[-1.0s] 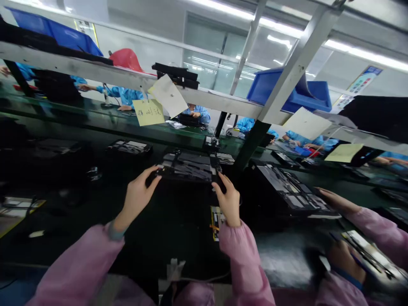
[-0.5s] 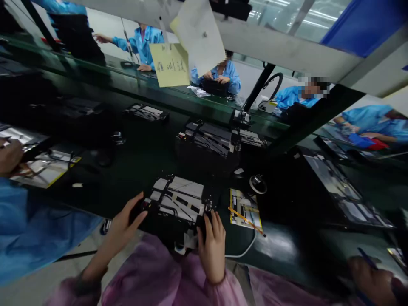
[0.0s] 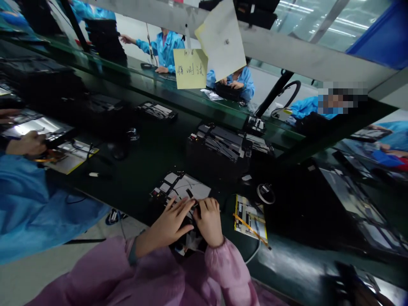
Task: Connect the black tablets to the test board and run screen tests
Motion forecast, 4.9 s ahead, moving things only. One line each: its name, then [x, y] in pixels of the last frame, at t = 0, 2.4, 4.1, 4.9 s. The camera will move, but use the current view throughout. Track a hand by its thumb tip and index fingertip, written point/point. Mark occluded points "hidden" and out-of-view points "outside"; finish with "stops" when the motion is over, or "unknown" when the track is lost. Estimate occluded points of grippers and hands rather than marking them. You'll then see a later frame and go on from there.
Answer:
black tablet: [182, 196] [184, 208] [175, 209] [181, 207]
left hand: [190, 224]/[195, 201] [157, 192]/[159, 180] [153, 194]/[155, 181] [159, 216]/[162, 204]
right hand: [199, 209]/[196, 203] [223, 205]/[222, 200] [215, 208]/[211, 205] [217, 219]/[217, 209]

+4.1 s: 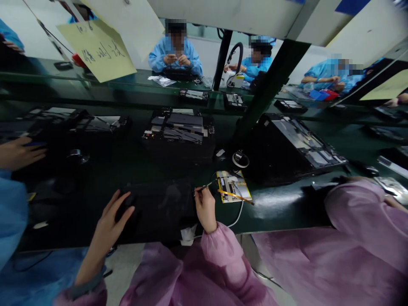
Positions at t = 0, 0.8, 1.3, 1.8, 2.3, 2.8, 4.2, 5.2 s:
black tablet: [159, 211] [163, 205] [173, 204] [168, 197] [169, 194] [164, 196] stops
orange ribbon cable: [234, 196] [234, 196] [231, 196] [233, 196] [235, 196] [227, 194] [221, 196] [229, 195]
left hand: [128, 208]/[128, 194] [144, 225]/[145, 213] [216, 189]/[219, 186] [222, 187]/[223, 186] [217, 185]/[220, 185] [216, 186]/[218, 188] [218, 188]/[218, 190] [226, 192]/[227, 189]
right hand: [198, 192]/[194, 191] [203, 201]/[200, 192] [240, 202]/[235, 200] [218, 171]/[214, 171] [276, 202]/[266, 202] [239, 192]/[228, 187] [227, 189]/[224, 190] [232, 190]/[229, 188]

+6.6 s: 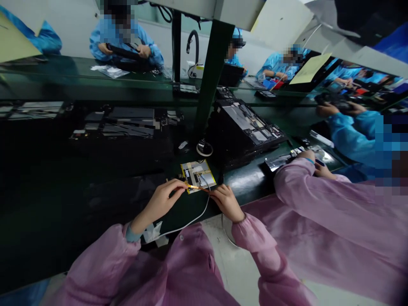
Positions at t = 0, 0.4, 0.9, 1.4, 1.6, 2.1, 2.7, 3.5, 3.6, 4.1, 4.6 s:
orange ribbon cable: [198, 188] [188, 186] [183, 179] hidden hidden hidden hidden hidden hidden hidden hidden
left hand: [184, 189]/[187, 190] [181, 181]/[181, 180] [179, 181]/[180, 183] [179, 181]/[180, 183] [179, 181]/[180, 184] [179, 181]/[180, 184] [179, 181]/[179, 184] [179, 182]/[182, 184] [179, 182]/[181, 183] [180, 183]/[179, 186] [180, 184]/[180, 187]
right hand: [211, 195]/[207, 194] [188, 181]/[186, 184] [185, 180]/[181, 183] [184, 180]/[182, 183] [184, 180]/[182, 184] [185, 180]/[183, 184] [184, 181]/[182, 184] [183, 182]/[183, 185] [184, 182]/[182, 185] [183, 183]/[182, 185] [184, 183]/[185, 188]

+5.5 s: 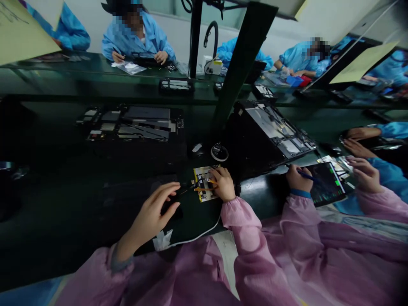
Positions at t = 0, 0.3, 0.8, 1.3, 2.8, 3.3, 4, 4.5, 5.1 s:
black tablet: [140, 202] [142, 204] [137, 206] [129, 207] [132, 204] [132, 203] [129, 203] [137, 203] [142, 203]
left hand: [175, 201]/[180, 188] [104, 210]/[101, 198] [89, 196]/[94, 185] [79, 201]/[87, 186] [95, 204]/[104, 190] [99, 204]/[104, 185] [89, 210]/[102, 196] [97, 207]/[104, 202] [100, 203]/[100, 201]
right hand: [214, 177]/[209, 171] [219, 177]/[210, 169] [145, 239]/[134, 231] [154, 205]/[147, 194] [184, 199]/[181, 200] [210, 196]/[210, 195] [108, 229]/[79, 228] [177, 222]/[170, 211] [175, 206]/[167, 201]

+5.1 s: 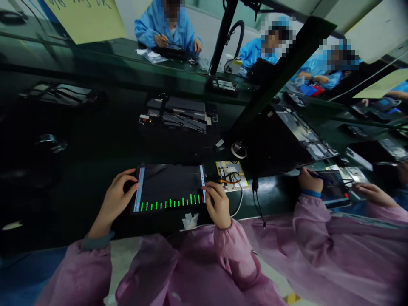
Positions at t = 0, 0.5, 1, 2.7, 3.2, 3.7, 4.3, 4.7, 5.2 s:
black tablet: [170, 188] [172, 185] [171, 186] [178, 186] [183, 181] [182, 186] [170, 188] stops
white USB cable: [239, 207] [239, 207] [239, 207] [228, 217] [224, 218] [220, 220] [223, 222] stops
left hand: [138, 183]/[137, 182] [137, 181]/[136, 180] [138, 179]/[136, 167] [146, 174]/[146, 165] [142, 168]/[142, 157] [143, 172]/[142, 161] [141, 175]/[138, 165] [134, 178]/[143, 170] [138, 175]/[135, 166]
right hand: [208, 193]/[200, 188] [177, 209]/[171, 203] [227, 221]/[219, 212] [246, 191]/[243, 183] unknown

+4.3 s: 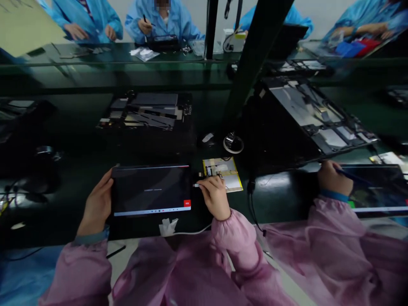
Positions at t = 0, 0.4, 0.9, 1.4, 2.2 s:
white USB cable: [204, 229] [206, 229] [203, 230] [201, 230] [196, 236]

